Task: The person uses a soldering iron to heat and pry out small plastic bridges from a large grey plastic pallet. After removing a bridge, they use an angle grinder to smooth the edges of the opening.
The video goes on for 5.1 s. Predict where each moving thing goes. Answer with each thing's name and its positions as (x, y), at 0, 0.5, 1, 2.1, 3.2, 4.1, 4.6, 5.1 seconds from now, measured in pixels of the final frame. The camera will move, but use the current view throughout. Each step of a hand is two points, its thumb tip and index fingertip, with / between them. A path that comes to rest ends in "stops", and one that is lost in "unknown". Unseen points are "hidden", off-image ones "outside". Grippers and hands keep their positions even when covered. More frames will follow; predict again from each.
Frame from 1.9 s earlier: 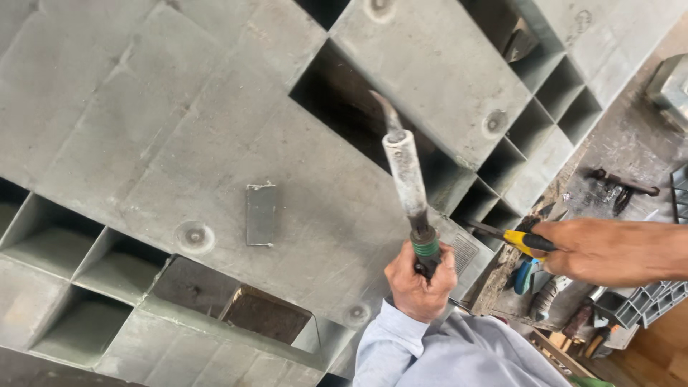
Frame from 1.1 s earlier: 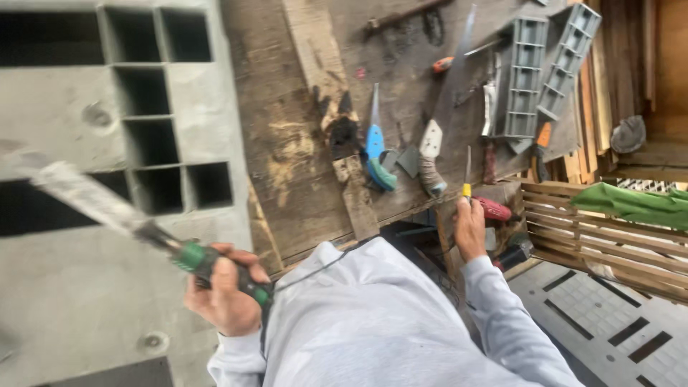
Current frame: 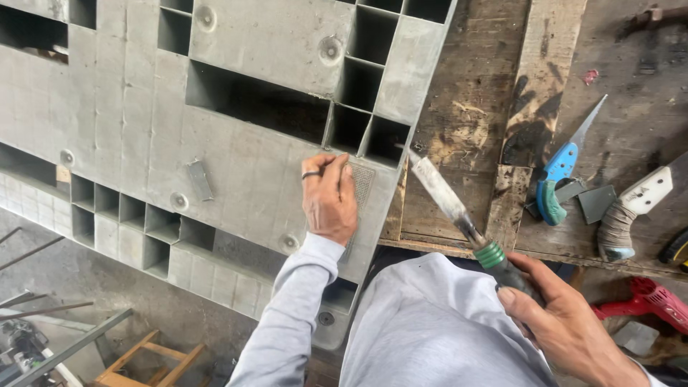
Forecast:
soldering iron with green and black handle: (485, 248) (460, 214) (432, 212) (427, 198) (446, 204) (452, 196) stops
right hand: (498, 289)/(505, 262) (492, 247)/(491, 224) (457, 233)/(464, 225) (461, 218)/(455, 233) (482, 220)/(465, 210) (484, 206)/(472, 208) (492, 201)/(478, 197) (488, 202)/(472, 199)

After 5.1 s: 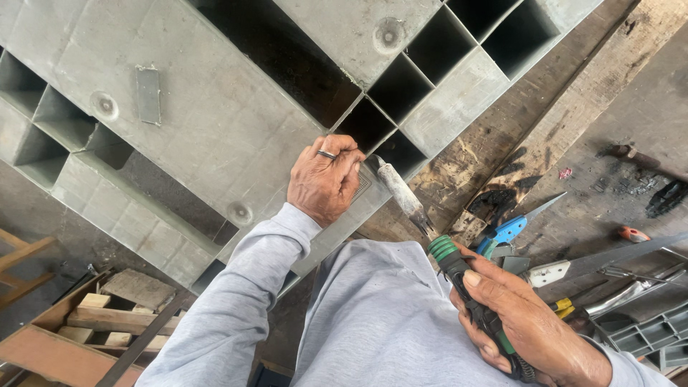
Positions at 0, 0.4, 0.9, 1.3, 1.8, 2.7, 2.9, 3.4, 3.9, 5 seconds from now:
soldering iron with green and black handle: (440, 244) (434, 247) (439, 249) (443, 246) (440, 248) (438, 248) (437, 248) (452, 233) (482, 222) (458, 231)
right hand: (471, 275)/(451, 252) (468, 278)/(447, 256) (476, 283)/(455, 260) (479, 278)/(452, 266) (473, 282)/(451, 268) (472, 281)/(450, 261) (471, 279)/(450, 261) (484, 259)/(477, 273) (531, 237)/(506, 238) (505, 254)/(506, 291)

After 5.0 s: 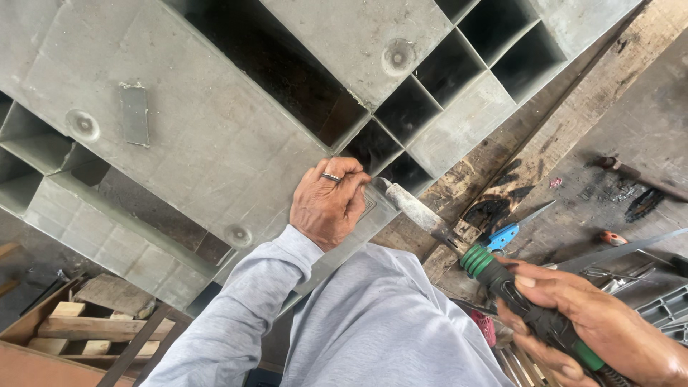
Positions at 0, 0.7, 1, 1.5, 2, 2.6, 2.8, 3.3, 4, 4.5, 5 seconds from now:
soldering iron with green and black handle: (470, 256) (457, 261) (452, 261) (445, 263) (465, 259) (432, 247) (436, 246) (459, 231) (445, 208) (449, 207) (463, 200)
left hand: (362, 190)/(366, 180) (358, 190)/(364, 178) (357, 189)/(363, 177) (355, 187)/(362, 174) (349, 186)/(356, 172) (345, 189)/(353, 174) (347, 188)/(354, 173) (345, 185)/(351, 168) (323, 126)/(334, 110) (338, 89)/(334, 55) (335, 169)/(343, 160)
right hand: (519, 282)/(518, 317) (498, 285)/(498, 327) (492, 290)/(490, 327) (486, 291)/(476, 320) (486, 318)/(492, 261) (460, 317)/(448, 257) (468, 322)/(455, 241) (498, 293)/(484, 223) (479, 255)/(469, 213) (490, 249)/(479, 211) (510, 248)/(494, 212)

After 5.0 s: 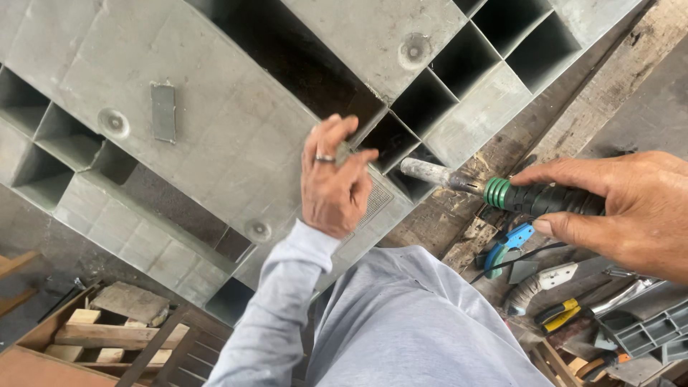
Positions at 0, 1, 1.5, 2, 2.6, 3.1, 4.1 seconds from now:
soldering iron with green and black handle: (489, 190) (478, 205) (480, 206) (501, 216) (476, 218) (479, 218) (499, 216)
left hand: (362, 163)/(370, 154) (375, 184)/(378, 178) (373, 184)/(378, 178) (370, 181)/(378, 173) (370, 180)/(377, 175) (373, 181)/(379, 177) (365, 181)/(375, 172)
right hand: (539, 233)/(520, 201) (523, 244)/(510, 206) (527, 244)/(519, 205) (535, 261)/(526, 222) (516, 264)/(511, 229) (520, 266)/(512, 233) (547, 266)/(534, 232)

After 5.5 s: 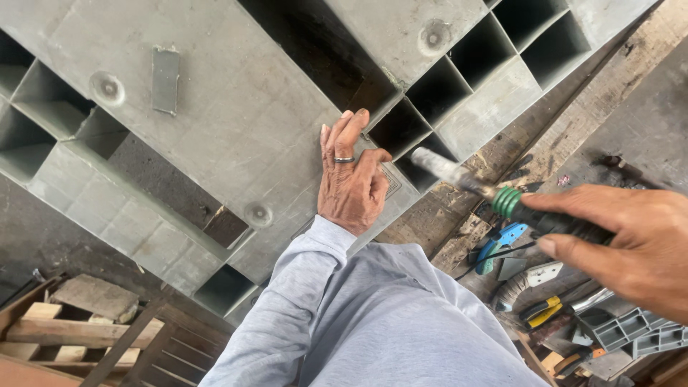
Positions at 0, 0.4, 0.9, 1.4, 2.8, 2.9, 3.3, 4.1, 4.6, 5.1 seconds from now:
soldering iron with green and black handle: (500, 198) (490, 219) (504, 235) (485, 235) (467, 259) (469, 253) (501, 224) (306, 181) (278, 214) (302, 159)
left hand: (374, 167)/(382, 160) (369, 164)/(375, 156) (356, 160)/(364, 154) (341, 166)/(349, 159) (478, 296)/(494, 305) (484, 280)/(502, 293) (523, 249)/(564, 268) (307, 231)/(294, 241) (225, 259)/(214, 224) (264, 188)/(238, 190)
right hand: (543, 246)/(536, 212) (522, 270)/(520, 229) (535, 294)/(536, 245) (512, 292)/(503, 241) (476, 307)/(476, 267) (486, 307)/(488, 266) (531, 294)/(530, 236) (528, 157)/(526, 130) outside (515, 13)/outside

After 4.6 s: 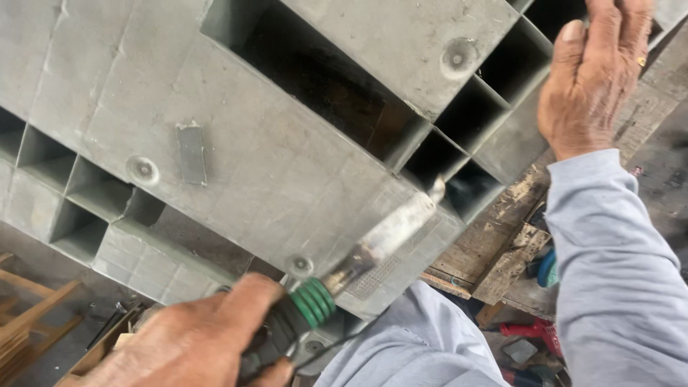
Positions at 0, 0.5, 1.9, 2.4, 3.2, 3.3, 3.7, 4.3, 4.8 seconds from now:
soldering iron with green and black handle: (321, 295) (339, 241) (376, 200) (358, 177) (371, 175) (368, 179) (364, 177) (370, 177) (392, 219)
left hand: (277, 356)/(263, 311) (306, 289)/(281, 283) (353, 214)/(311, 254) (341, 198)/(284, 235) (317, 240)/(308, 230) (324, 241)/(296, 238) (339, 200)/(278, 235) (345, 203)/(280, 245) (357, 233)/(314, 282)
right hand: (574, 28)/outside (561, 43)/(569, 8) (543, 57)/(544, 29) (547, 69)/(544, 48) (549, 72)/(545, 54) (549, 71)/(546, 53) (546, 73)/(542, 55) (546, 73)/(543, 54) (539, 71)/(538, 48)

